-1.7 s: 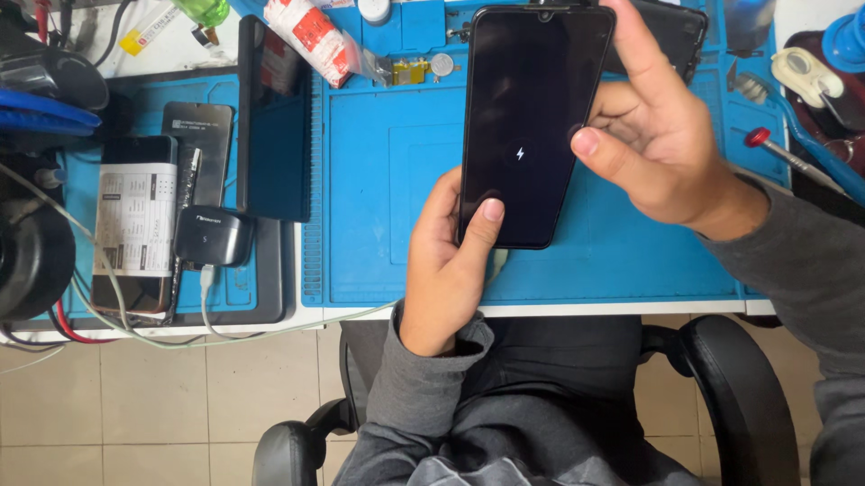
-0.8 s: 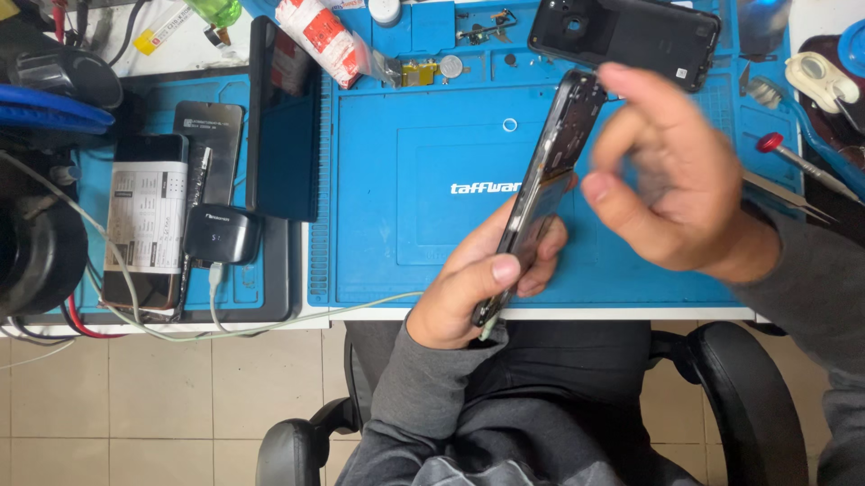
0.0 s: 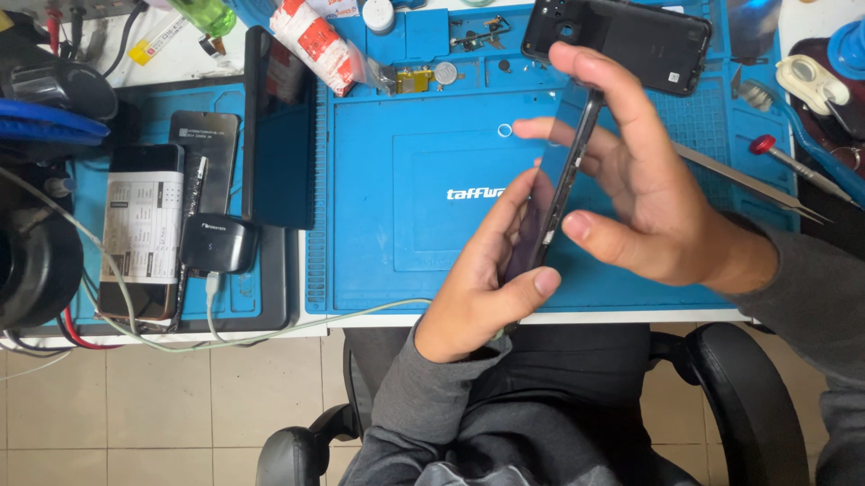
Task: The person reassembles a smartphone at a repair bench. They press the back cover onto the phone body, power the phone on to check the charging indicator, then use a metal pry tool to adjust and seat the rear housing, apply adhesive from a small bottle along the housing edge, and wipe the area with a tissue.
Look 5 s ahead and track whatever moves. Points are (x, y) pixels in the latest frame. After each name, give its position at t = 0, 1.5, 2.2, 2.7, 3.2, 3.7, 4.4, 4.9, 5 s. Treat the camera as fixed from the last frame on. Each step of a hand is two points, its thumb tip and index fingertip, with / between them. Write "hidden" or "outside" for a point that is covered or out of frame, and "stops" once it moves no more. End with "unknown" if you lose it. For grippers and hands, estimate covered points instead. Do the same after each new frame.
black realme smartphone: (554, 196) (538, 186) (566, 202) (568, 204) (541, 192) (545, 194) (511, 154) stops
left hand: (558, 277)/(535, 173) (473, 215)/(564, 191) (521, 227)/(578, 206) (527, 234)/(580, 207) (478, 210)/(553, 176) (483, 217)/(558, 185) (488, 219)/(450, 150) (484, 213)/(460, 152) (483, 213)/(459, 152)
right hand: (575, 226)/(583, 62) (592, 164)/(579, 59) (578, 173)/(565, 105) (582, 172)/(567, 110) (591, 159)/(558, 79) (578, 175)/(558, 82) (541, 198)/(508, 159) stops

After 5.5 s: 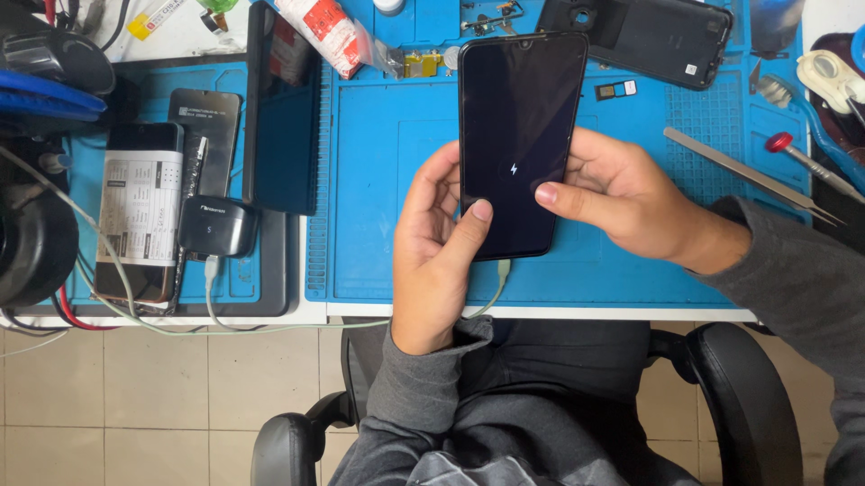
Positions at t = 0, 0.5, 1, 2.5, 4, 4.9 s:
black realme smartphone: (518, 146) (519, 146) (518, 146) (496, 208) stops
left hand: (489, 204)/(467, 140) (488, 205)/(468, 140) (490, 205)/(469, 143) (489, 212)/(489, 165) stops
right hand: (545, 195)/(512, 152) (544, 195)/(515, 154) (546, 195)/(514, 153) (561, 219)/(559, 227) (557, 215)/(558, 223) (552, 211)/(555, 219)

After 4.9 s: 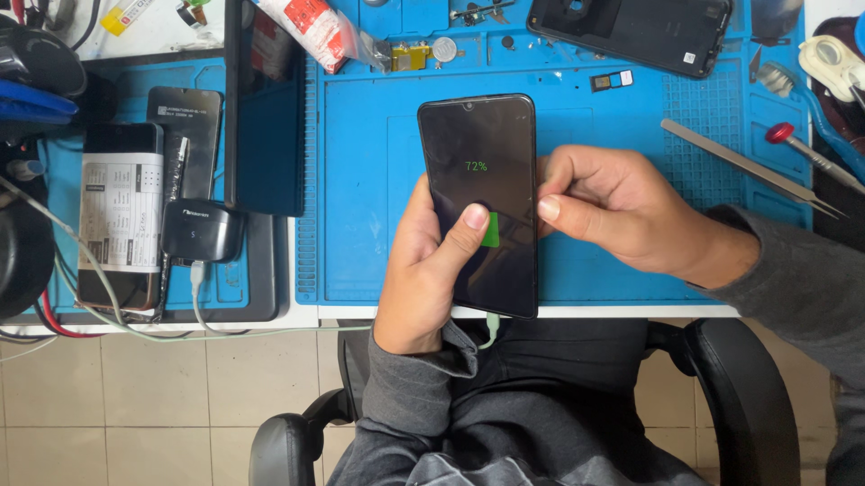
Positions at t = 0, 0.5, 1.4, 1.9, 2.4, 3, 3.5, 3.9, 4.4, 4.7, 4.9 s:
black realme smartphone: (484, 203) (484, 202) (484, 202) (486, 201) (485, 202) (462, 184) (382, 156) (369, 170) (446, 189) (515, 224) (478, 196)
pale green charging cable: (331, 328) (331, 328) (331, 328) (331, 328) (331, 328) (331, 328) (335, 323) (327, 308) (329, 322) stops
left hand: (482, 207)/(476, 156) (482, 207)/(479, 156) (482, 206)/(476, 155) (484, 206)/(478, 155) (483, 205)/(478, 156) (459, 203)/(452, 153) (381, 198)/(358, 152) (365, 208)/(332, 171) (421, 202)/(444, 152) (475, 208)/(510, 159) (459, 205)/(450, 146)
right hand: (547, 208)/(550, 217) (549, 208)/(552, 217) (548, 207)/(552, 215) (548, 204)/(549, 213) (547, 206)/(551, 211) (543, 201)/(516, 193) (494, 275)/(489, 266) (487, 260)/(486, 261) (511, 230)/(494, 216) (543, 230)/(518, 128) (534, 197)/(529, 111)

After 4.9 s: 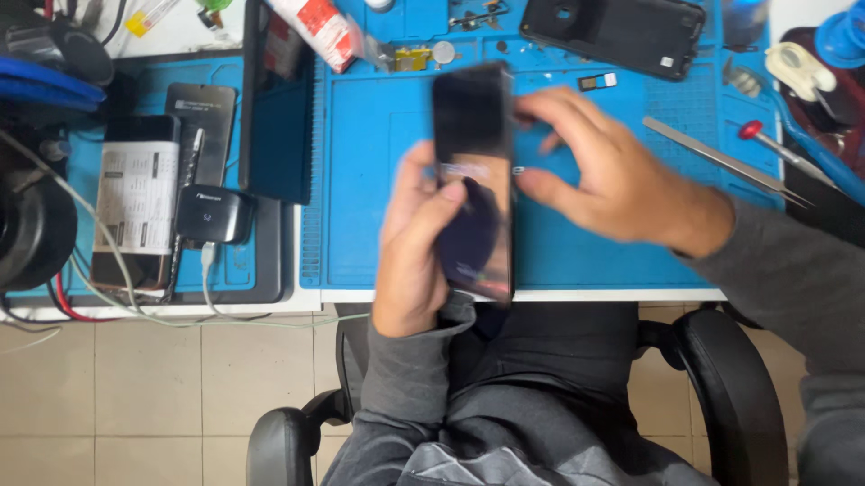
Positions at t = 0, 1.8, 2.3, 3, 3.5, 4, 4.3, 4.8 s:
black realme smartphone: (474, 182) (389, 161) (390, 150) stops
small black adhesive bottle: hidden hidden hidden (564, 111) (557, 83) (517, 62) (523, 63) (539, 110)
small black bottle cap: hidden hidden hidden (592, 83) (604, 73) (617, 111) stops
long metal tweezers: (724, 161) hidden hidden hidden hidden hidden (702, 161) (742, 78)
left hand: (456, 190)/(448, 139) (389, 171)/(360, 129) (369, 171)/(354, 127) (557, 142)/(545, 66) (555, 93)/(559, 75) (514, 85)/(523, 44) (520, 93)/(524, 41) (544, 138)/(555, 97)

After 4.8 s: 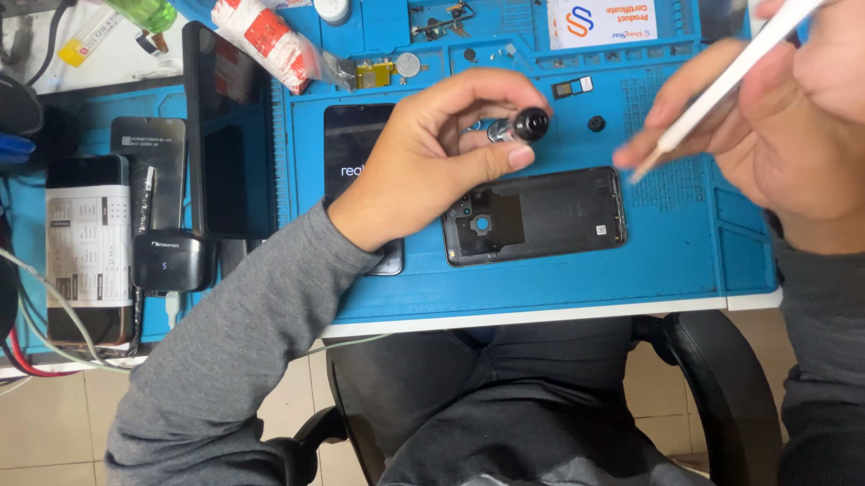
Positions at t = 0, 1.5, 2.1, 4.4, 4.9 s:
small black adhesive bottle: (511, 130) (536, 160) (536, 164) hidden hidden
long metal tweezers: (723, 84) (739, 217) (729, 156) (655, 66) (649, 82)
left hand: (519, 158)/(527, 115) (532, 178)/(555, 143) (535, 185)/(558, 150) unknown
right hand: (722, 107)/(692, 84) (628, 211)/(677, 169) (655, 169)/(713, 123) (587, 110)/(607, 92) (590, 120)/(612, 97)

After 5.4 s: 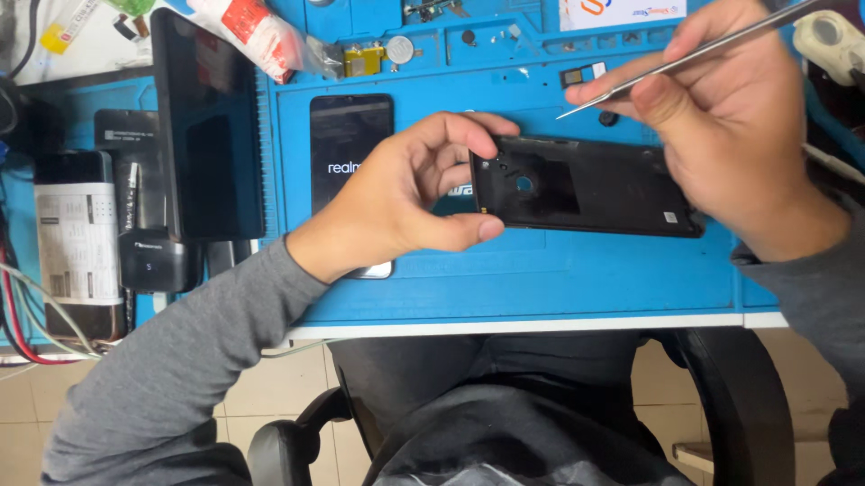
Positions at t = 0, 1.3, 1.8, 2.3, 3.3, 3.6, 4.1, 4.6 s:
black phone back cover: (587, 186) (586, 284) (583, 283) stops
long metal tweezers: (689, 59) (694, 224) (690, 238) (690, 237) (690, 237) (692, 238) (692, 237) (683, 216)
left hand: (485, 236)/(491, 159) (460, 322)/(493, 197) unknown
right hand: (647, 86)/(666, 65) (672, 208)/(659, 201) (685, 240)/(665, 228) (673, 241)/(658, 224) (659, 236)/(657, 219) (659, 236)/(653, 222) (660, 234)/(649, 222) (644, 215)/(642, 201)

